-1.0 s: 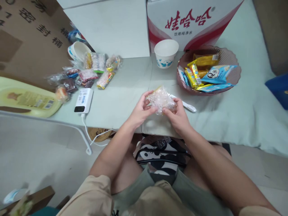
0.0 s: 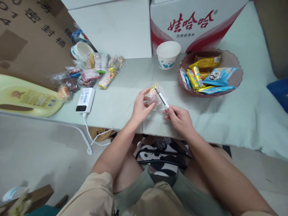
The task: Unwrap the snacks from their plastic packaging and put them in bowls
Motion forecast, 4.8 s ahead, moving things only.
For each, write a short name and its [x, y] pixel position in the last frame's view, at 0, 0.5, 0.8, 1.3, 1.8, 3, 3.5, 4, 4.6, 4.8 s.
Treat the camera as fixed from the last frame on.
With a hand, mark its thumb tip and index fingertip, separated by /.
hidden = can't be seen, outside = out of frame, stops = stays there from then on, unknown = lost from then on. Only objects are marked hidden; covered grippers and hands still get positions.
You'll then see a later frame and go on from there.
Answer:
white utility knife: [163, 101] [175, 100] [173, 100] [176, 100] stops
clear plastic wrap: [155, 98] [151, 97] [153, 107] [154, 104] [149, 114] [144, 112] [157, 123] [162, 124] [152, 116] [159, 115]
yellow snack packet: [153, 96] [152, 99] [156, 110] [156, 106] [155, 112] [172, 117] [219, 56] [200, 67] [206, 67] [206, 67]
left hand: [156, 104]/[150, 89] [146, 95]/[144, 94] [148, 97]/[146, 94] [136, 96]/[133, 89] [127, 92]/[127, 89] [129, 97]/[129, 98] [141, 103]/[141, 107] [141, 104]/[141, 109] [139, 101]/[137, 89] [145, 122]/[147, 113]
right hand: [166, 107]/[162, 112] [178, 106]/[176, 103] [174, 110]/[172, 99] [183, 108]/[180, 104] [169, 126]/[163, 123] [168, 123]/[170, 114] [211, 57]/[218, 63] [198, 58]/[204, 61] [163, 141]/[158, 126] [165, 144]/[161, 128]

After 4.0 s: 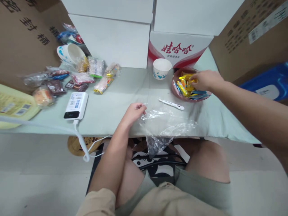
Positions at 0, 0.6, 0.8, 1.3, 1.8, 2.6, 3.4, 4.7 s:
clear plastic wrap: [166, 124] [155, 118] [162, 117] [165, 115] [163, 116] [158, 116] [163, 127] [168, 120]
left hand: [146, 107]/[146, 112] [143, 105]/[141, 95] [152, 123]/[152, 115] [152, 138]/[155, 120] [145, 110]/[143, 110] [139, 104]/[137, 106] [153, 109]/[154, 100] [160, 110]/[158, 104]
right hand: [188, 74]/[192, 76] [165, 140]/[159, 127] [168, 142]/[164, 128] [186, 120]/[188, 121] [186, 121]/[187, 120] [178, 117]/[179, 112] [168, 122]/[169, 106] [174, 109]/[171, 109]

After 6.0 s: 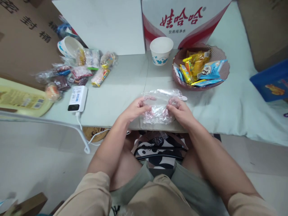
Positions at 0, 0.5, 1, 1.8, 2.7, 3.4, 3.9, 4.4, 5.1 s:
clear plastic wrap: [158, 109] [160, 106] [161, 105] [165, 104] [165, 37] hidden hidden hidden hidden
clear plastic wrap: [109, 59] [109, 59] [109, 59] [109, 59] [109, 59] [109, 59] [109, 59] [132, 57] [163, 105]
long yellow snack stick: hidden hidden hidden hidden hidden hidden hidden [126, 60] [167, 102]
pink snack packet: [109, 59] [109, 59] [109, 59] [109, 59] [109, 59] [109, 59] [109, 59] [132, 55] [161, 104]
left hand: [154, 107]/[154, 102] [150, 105]/[149, 99] [151, 108]/[154, 95] [163, 104]/[165, 96] [142, 91]/[144, 89] [146, 97]/[146, 97] [143, 93]/[143, 95] [120, 89]/[121, 93] [168, 106]/[163, 93]
right hand: [164, 107]/[168, 105] [173, 104]/[167, 100] [165, 109]/[169, 92] [166, 108]/[164, 102] [168, 49]/[168, 43] unknown

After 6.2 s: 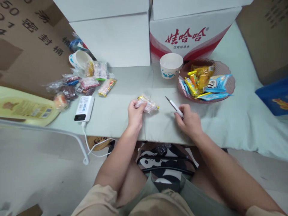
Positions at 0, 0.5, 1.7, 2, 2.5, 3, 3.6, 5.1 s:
white utility knife: [176, 107] [167, 110] [175, 108] stops
clear plastic wrap: [148, 105] [152, 105] [158, 114] [161, 114] [163, 118] [158, 117] [161, 117] [159, 117]
long yellow snack stick: [148, 102] [154, 100] [161, 112] [161, 111] [160, 116] [161, 116] [163, 112] hidden
pink snack packet: [147, 106] [151, 107] [158, 118] [159, 118] [157, 121] [159, 122] [191, 83] [191, 83]
left hand: [148, 102]/[140, 105] [153, 100]/[144, 104] [135, 99]/[135, 98] [146, 111]/[146, 111] [149, 113]/[148, 111] [143, 104]/[144, 107] [152, 98]/[150, 105] [138, 101]/[136, 104]
right hand: [175, 114]/[174, 110] [171, 114]/[167, 116] [189, 114]/[185, 105] [183, 112]/[183, 113] [181, 112]/[184, 101] [177, 127]/[169, 110] [170, 124]/[166, 113] unknown

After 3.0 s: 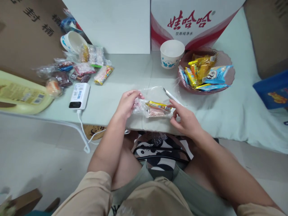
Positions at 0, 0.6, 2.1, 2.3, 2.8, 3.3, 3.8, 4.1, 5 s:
clear plastic wrap: [155, 107] [159, 107] [153, 108] [154, 109] [157, 106] [157, 107] [144, 107] [144, 105] [151, 106]
long yellow snack stick: [158, 106] [160, 102] hidden [224, 55] [224, 54] [218, 60] [229, 57] stops
pink snack packet: [156, 113] [190, 73] stops
left hand: [140, 92]/[141, 96] [149, 87]/[147, 94] [135, 89]/[133, 92] [137, 89]/[135, 92] [140, 89]/[138, 93] [141, 89]/[139, 93] [131, 104]/[132, 94] [120, 89]/[112, 78] [125, 121]/[122, 115]
right hand: [173, 117]/[166, 99] [166, 114]/[163, 103] unknown

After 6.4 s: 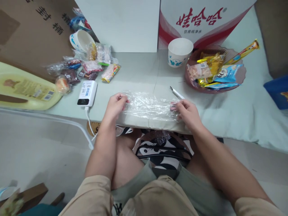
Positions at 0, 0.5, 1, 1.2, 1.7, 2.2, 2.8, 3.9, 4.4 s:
clear plastic wrap: [150, 107] [153, 109] [153, 112] [155, 116] [159, 120] [161, 113] [161, 107] [165, 107] [161, 106]
left hand: [127, 98]/[126, 100] [128, 96]/[127, 100] [135, 102]/[133, 91] [136, 102]/[138, 92] [152, 107]/[153, 93] [145, 97]/[144, 93] [156, 98]/[155, 98] [154, 103]/[153, 90] [157, 100]/[160, 95]
right hand: [174, 102]/[175, 108] [178, 108]/[179, 103] [178, 119]/[173, 104] [176, 125]/[171, 108] [164, 112]/[165, 112] [167, 108]/[169, 108] [168, 102]/[171, 103] [181, 97]/[180, 88] [170, 100]/[172, 102]

